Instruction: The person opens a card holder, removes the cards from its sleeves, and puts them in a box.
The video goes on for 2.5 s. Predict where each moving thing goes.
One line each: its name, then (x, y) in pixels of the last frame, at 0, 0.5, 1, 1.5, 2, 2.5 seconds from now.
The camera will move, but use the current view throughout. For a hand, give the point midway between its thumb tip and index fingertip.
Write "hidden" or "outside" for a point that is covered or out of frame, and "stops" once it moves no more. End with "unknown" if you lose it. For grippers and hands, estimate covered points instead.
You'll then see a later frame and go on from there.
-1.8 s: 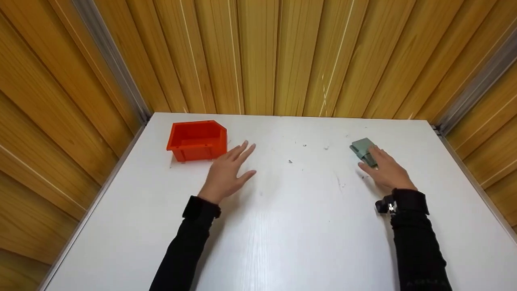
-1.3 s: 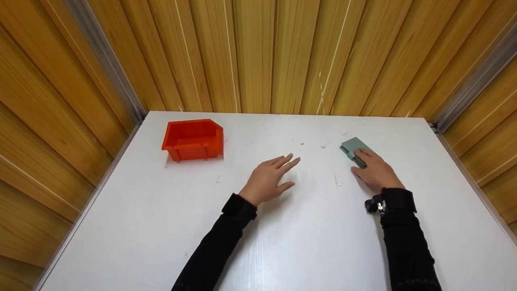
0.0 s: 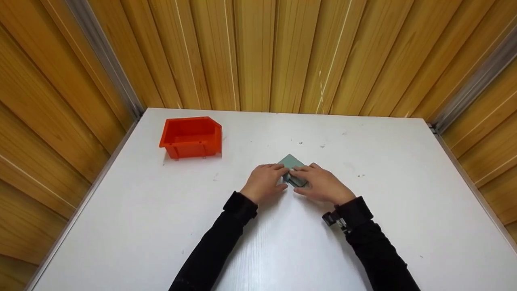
green card holder: (293, 170) (294, 171) (295, 171) (291, 182) stops

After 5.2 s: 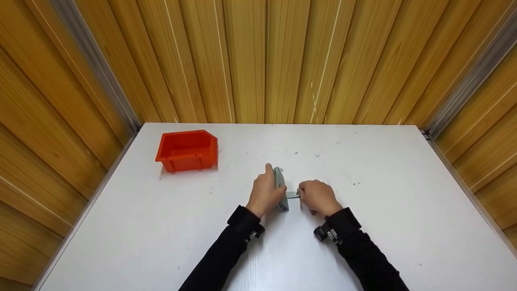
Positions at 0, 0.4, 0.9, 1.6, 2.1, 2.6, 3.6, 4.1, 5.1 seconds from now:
green card holder: (281, 188) (276, 192) (276, 192) (268, 197) (259, 196) (262, 196) (278, 196) stops
black VIP card: hidden hidden hidden (274, 189) (274, 189) (274, 189) (274, 189) (274, 189) (285, 186)
left hand: (282, 180) (271, 181) (281, 187) (261, 177) (247, 190) (249, 189) (266, 189) (266, 190) (281, 192)

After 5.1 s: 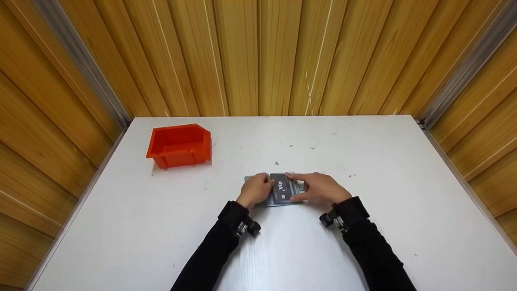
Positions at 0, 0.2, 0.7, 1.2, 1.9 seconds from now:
black VIP card: (280, 188) (281, 188) (280, 189) (267, 190) (257, 174)
left hand: (277, 186) (276, 186) (272, 184) (259, 184) (248, 170)

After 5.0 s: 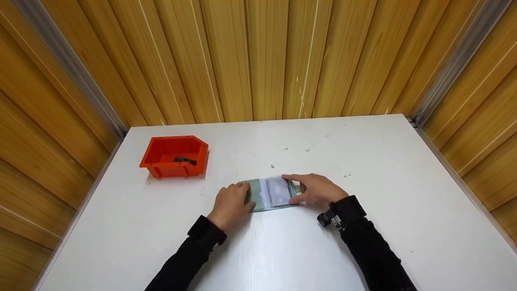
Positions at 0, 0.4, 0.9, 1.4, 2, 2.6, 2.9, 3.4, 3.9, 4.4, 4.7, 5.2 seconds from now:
left hand: (257, 202) (257, 198) (257, 200) (253, 190) (255, 196) (268, 194) (276, 193) (274, 194) stops
right hand: (290, 193) (289, 196) (287, 198) (273, 204) (287, 194) (290, 193) (291, 193) (291, 193) (291, 193) (287, 190) stops

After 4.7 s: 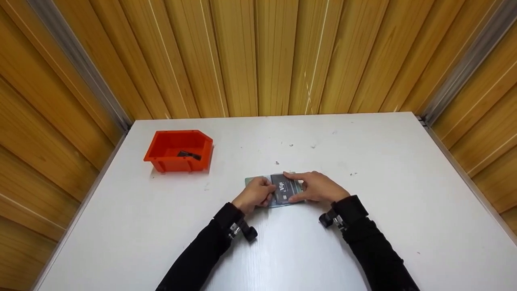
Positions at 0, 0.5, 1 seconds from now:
black VIP card: (281, 188) (279, 188) (268, 188)
left hand: (278, 191) (275, 191) (265, 188)

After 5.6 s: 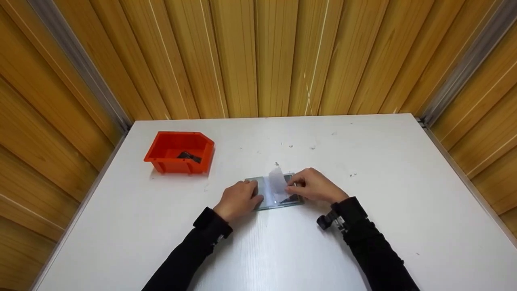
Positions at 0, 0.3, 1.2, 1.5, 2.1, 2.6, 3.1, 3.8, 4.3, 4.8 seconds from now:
black VIP card: hidden (285, 187) (285, 187) (285, 187) (285, 187) (285, 187) (285, 187) (285, 188) (281, 188) (260, 175)
left hand: (263, 198) (261, 190) (255, 194) (262, 188) (281, 192) (283, 192) (280, 186) (283, 196) (280, 194) (256, 180)

